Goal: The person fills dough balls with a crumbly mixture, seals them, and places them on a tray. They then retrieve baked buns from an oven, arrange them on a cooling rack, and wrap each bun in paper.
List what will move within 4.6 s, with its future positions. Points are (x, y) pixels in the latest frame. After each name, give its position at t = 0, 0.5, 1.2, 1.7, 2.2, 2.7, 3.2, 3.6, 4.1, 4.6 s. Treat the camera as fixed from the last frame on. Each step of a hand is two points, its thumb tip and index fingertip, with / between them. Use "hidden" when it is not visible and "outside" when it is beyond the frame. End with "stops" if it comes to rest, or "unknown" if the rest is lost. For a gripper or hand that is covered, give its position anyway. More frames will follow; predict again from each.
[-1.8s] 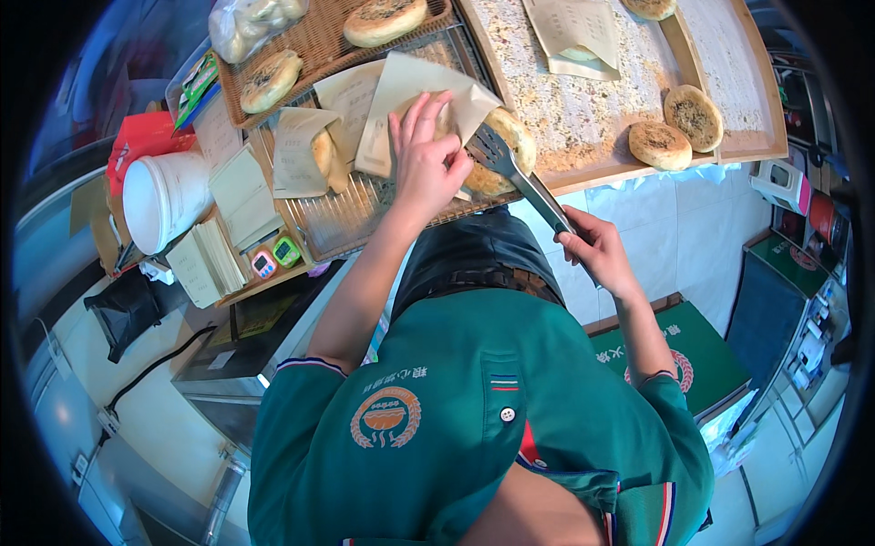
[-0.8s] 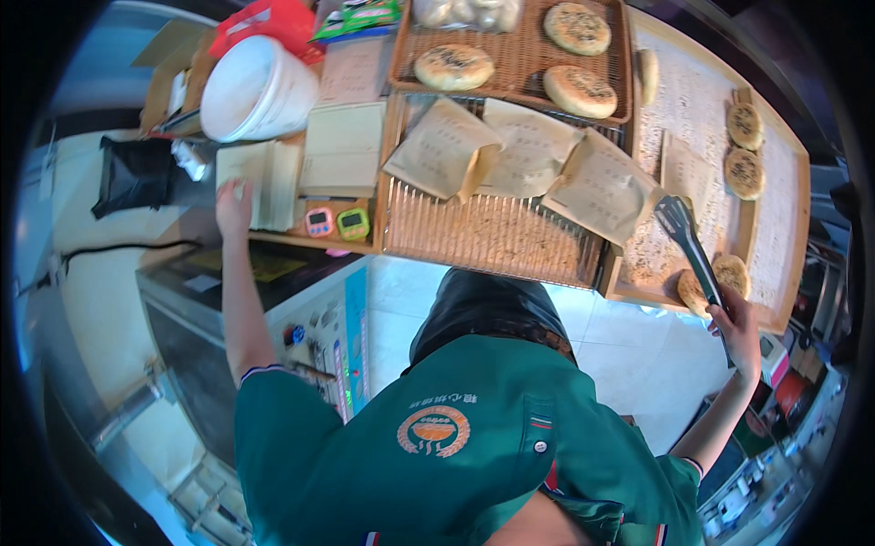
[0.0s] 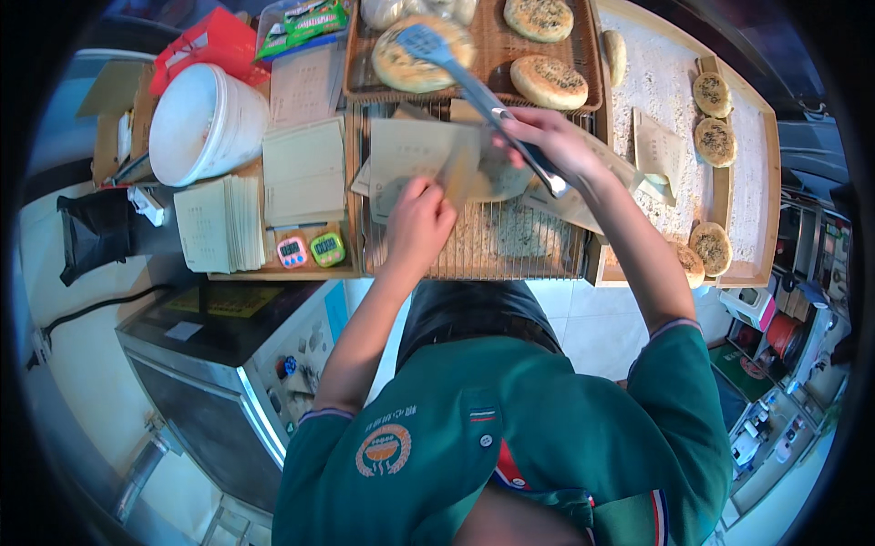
metal tongs: (481, 102) (522, 254) (538, 196) (611, 86) (595, 58) (557, 199) (549, 248) (555, 267) (568, 276) (547, 273)
round baked bun: (422, 53) (487, 217) (474, 120) (446, 75) stops
brown paper bag: (421, 167) (416, 188) (464, 116) (434, 73) stops
round baked bun: (539, 16) (539, 16) (539, 16) (539, 16) outside (526, 140) (526, 200) (540, 224) (548, 227) (523, 235)
brown paper bag: hidden hidden hidden hidden (201, 221) (198, 223) (440, 167) (466, 190) (471, 212) (468, 242)
left hand: (438, 205)/(431, 203) (449, 220)/(443, 230) (453, 125)/(448, 135) (367, 102)/(347, 87) (224, 239)/(216, 234) (215, 233)/(207, 233) (465, 201)/(460, 195) (501, 230)/(487, 236) (509, 240)/(501, 246) (491, 212)/(490, 198)
right hand: (507, 128)/(496, 125) (561, 291)/(556, 268) (536, 199)/(523, 190) (624, 93)/(618, 104) (609, 80)/(594, 79) (580, 243)/(568, 220) (575, 291)/(568, 263) (586, 305)/(578, 280) (596, 310)/(583, 287) (572, 303)/(563, 280)

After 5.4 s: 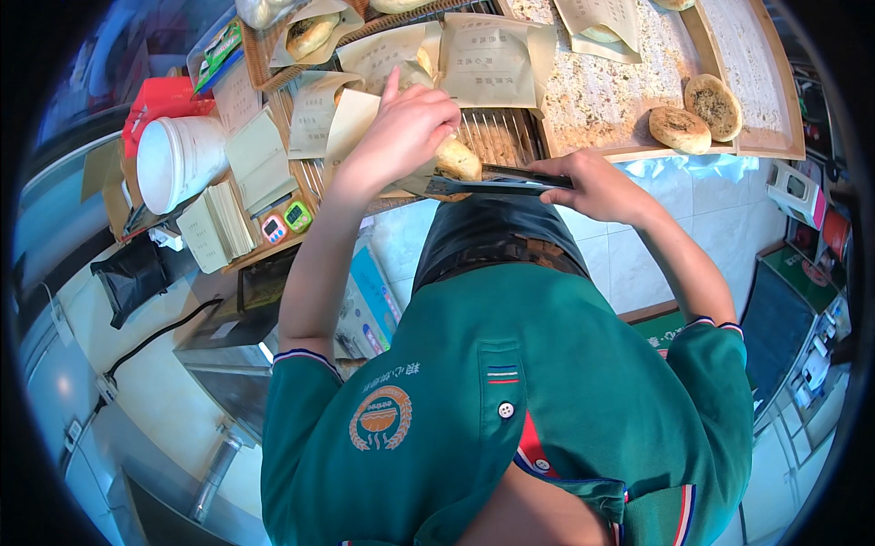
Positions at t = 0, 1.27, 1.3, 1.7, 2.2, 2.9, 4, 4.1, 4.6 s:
metal tongs: (499, 182) (496, 178) (499, 178) (517, 186) (509, 191) (497, 181) (540, 210) (532, 198) (538, 172)
round baked bun: (455, 161) (437, 152) (441, 149) (450, 142) (454, 158) (435, 144) hidden hidden (492, 122)
brown paper bag: (372, 143) (366, 136) (370, 135) (377, 137) (395, 151) (382, 167) (419, 102) (418, 90) (444, 73)
left hand: (447, 126)/(449, 127) (383, 180)/(384, 172) (390, 179)/(390, 171) (398, 176)/(399, 172) (420, 188)/(424, 183) (407, 108)/(403, 108) (504, 162)/(502, 161) (492, 153)/(496, 149) (433, 134)/(441, 128)
right hand: (548, 200)/(533, 169) (530, 202)/(518, 184) (532, 201)/(521, 183) (550, 221)/(541, 199) (544, 229)/(536, 204) (543, 214)/(538, 183) (540, 226)/(536, 197) (542, 225)/(538, 195) (558, 209)/(544, 180)

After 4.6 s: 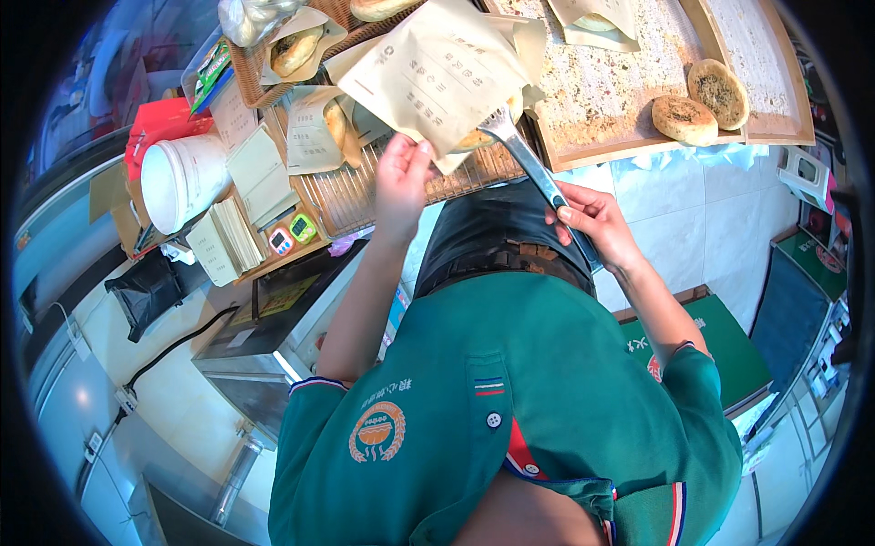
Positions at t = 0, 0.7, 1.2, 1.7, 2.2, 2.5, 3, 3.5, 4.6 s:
metal tongs: (536, 175) (570, 171) (663, 44) (709, 46) (721, 100) (729, 102) (739, 117) (784, 99) (742, 52)
round baked bun: (485, 126) (548, 44) outside outside stops
brown paper bag: (435, 76) (483, 79) outside (562, 4) stops
left hand: (425, 143)/(434, 136) (440, 89)/(420, 61) (567, 46)/outside (514, 93)/(515, 86) (356, 118)/(321, 117) (314, 52)/(272, 59) (458, 38)/(435, 29) (636, 11)/outside (610, 214)/(602, 211)
right hand: (558, 213)/(543, 182) (583, 201)/(575, 166) (670, 69)/(663, 60) (736, 92)/(736, 75) (728, 156)/(733, 129) (731, 167)/(735, 135) (735, 179)/(743, 149) (771, 138)/(779, 125) (723, 164)/(724, 163)

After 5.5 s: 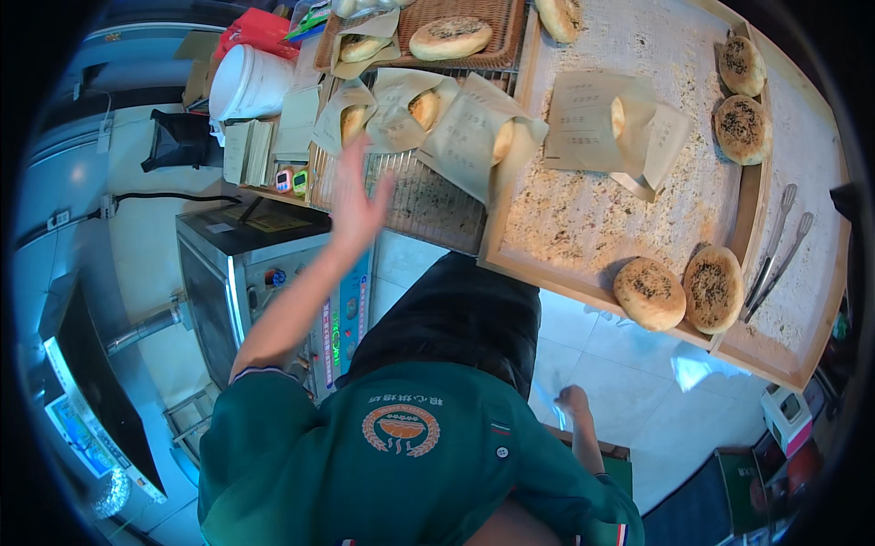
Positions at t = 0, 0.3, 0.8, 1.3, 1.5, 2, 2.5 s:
thin translucent plastic bag: (550, 405) (526, 326) (368, 162) (360, 127) (378, 95) (372, 79) (518, 62)
left hand: (388, 181)/(365, 139) (339, 114)/(341, 97) (340, 148)/(373, 121) (332, 105)/(351, 94) (334, 66)/(349, 59) (324, 24)/(342, 19) (437, 121)/(426, 79)
right hand: (555, 402)/(560, 399) (537, 345)/(540, 340) (352, 209)/(380, 199) (353, 175)/(381, 165) (408, 172)/(428, 160) (406, 174)/(433, 152) (429, 114)/(425, 126)

